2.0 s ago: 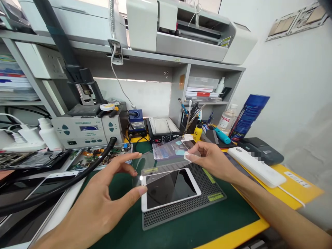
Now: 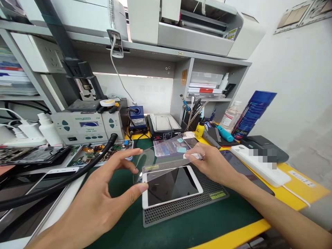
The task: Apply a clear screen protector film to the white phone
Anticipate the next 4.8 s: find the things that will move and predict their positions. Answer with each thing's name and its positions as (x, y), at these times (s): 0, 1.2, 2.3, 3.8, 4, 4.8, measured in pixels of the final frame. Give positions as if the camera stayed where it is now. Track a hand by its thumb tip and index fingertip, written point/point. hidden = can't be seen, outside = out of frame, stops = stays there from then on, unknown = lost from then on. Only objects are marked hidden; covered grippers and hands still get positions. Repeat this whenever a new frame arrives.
small white cleaning wipe: (187, 157) (179, 163) (182, 168) (185, 160) (181, 170) (183, 168)
left hand: (141, 178)/(138, 150) (146, 180)/(142, 152) (147, 182)/(144, 153) (149, 178)/(145, 152) stops
right hand: (187, 155)/(185, 159) (179, 161)/(178, 165) (183, 161)/(181, 166) (185, 157)/(185, 162) (182, 164)/(180, 168) (184, 161)/(184, 165)

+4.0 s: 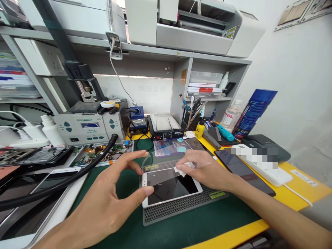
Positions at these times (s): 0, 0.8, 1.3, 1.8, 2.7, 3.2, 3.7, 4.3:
small white cleaning wipe: (181, 169) (183, 168) (185, 168) (183, 169) (182, 170) (184, 160) (182, 162) (181, 169)
right hand: (181, 163)/(180, 168) (184, 161)/(183, 164) (185, 164)/(185, 169) (184, 163)/(183, 166) (189, 171)/(181, 174) (191, 163)/(182, 163) (189, 165)/(180, 167) (189, 167)/(179, 172)

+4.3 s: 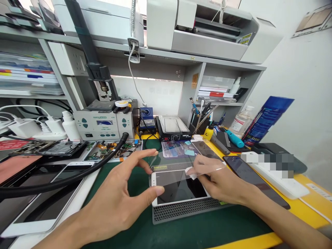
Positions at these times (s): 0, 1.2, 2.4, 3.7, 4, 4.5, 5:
clear screen protector film: (184, 165) (183, 166) (184, 165) (182, 164) (178, 162) (173, 156) (169, 154)
small white cleaning wipe: (190, 172) (190, 169) (187, 170) (187, 165) (178, 169) (170, 171) (148, 195)
left hand: (158, 180)/(156, 151) (160, 180)/(156, 151) (159, 180)/(157, 151) (158, 178)/(153, 150) (156, 178)/(153, 150) (151, 173)/(147, 146) (150, 173)/(145, 145)
right hand: (198, 170)/(188, 174) (199, 170)/(187, 173) (197, 172)/(187, 173) (196, 172)/(186, 172) (192, 183)/(179, 178) (183, 186)/(171, 178) (170, 212)/(152, 204)

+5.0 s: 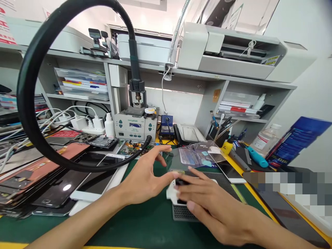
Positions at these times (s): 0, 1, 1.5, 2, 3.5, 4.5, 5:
small white cleaning wipe: (173, 192) (177, 183) (179, 179) (173, 185) (211, 178) (209, 178) (207, 177)
right hand: (192, 210)/(175, 200) (191, 200)/(176, 190) (189, 197)/(176, 181) (188, 207)/(171, 188) (219, 187)/(207, 182) (217, 187)/(205, 185) (217, 186)/(204, 184)

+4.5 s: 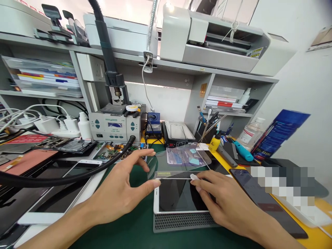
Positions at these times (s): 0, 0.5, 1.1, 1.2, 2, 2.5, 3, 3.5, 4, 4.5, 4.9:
small white cleaning wipe: (194, 178) (192, 177) (193, 177) (193, 177) (192, 176) (194, 180) (192, 178) (191, 178) (192, 173) (195, 171) (197, 176)
right hand: (202, 187)/(191, 186) (202, 187)/(189, 185) (202, 188)/(188, 182) (200, 189)/(188, 182) (199, 190)/(187, 182) (192, 175)/(192, 184) (190, 175)/(192, 184) (190, 176)/(193, 184) (193, 173)/(190, 177) (197, 171)/(190, 171) (197, 176)/(190, 177)

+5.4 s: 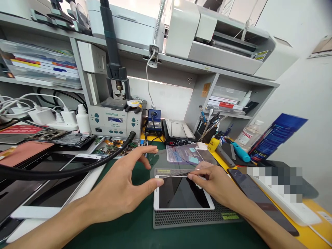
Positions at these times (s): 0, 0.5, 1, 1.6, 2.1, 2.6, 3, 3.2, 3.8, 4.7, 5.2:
small white cleaning wipe: (193, 178) (193, 178) (194, 177) (192, 174) (192, 175) (193, 177) (190, 176) (192, 174) (190, 176) (195, 172) (194, 170)
right hand: (190, 173)/(188, 180) (190, 173)/(190, 181) (191, 172)/(190, 180) (192, 172)/(188, 175) (191, 174)/(186, 176) (191, 174)/(189, 181) (190, 175)/(188, 180) (192, 172)/(189, 177) (190, 173)/(188, 178) (196, 170)/(193, 173) (194, 168)/(192, 171)

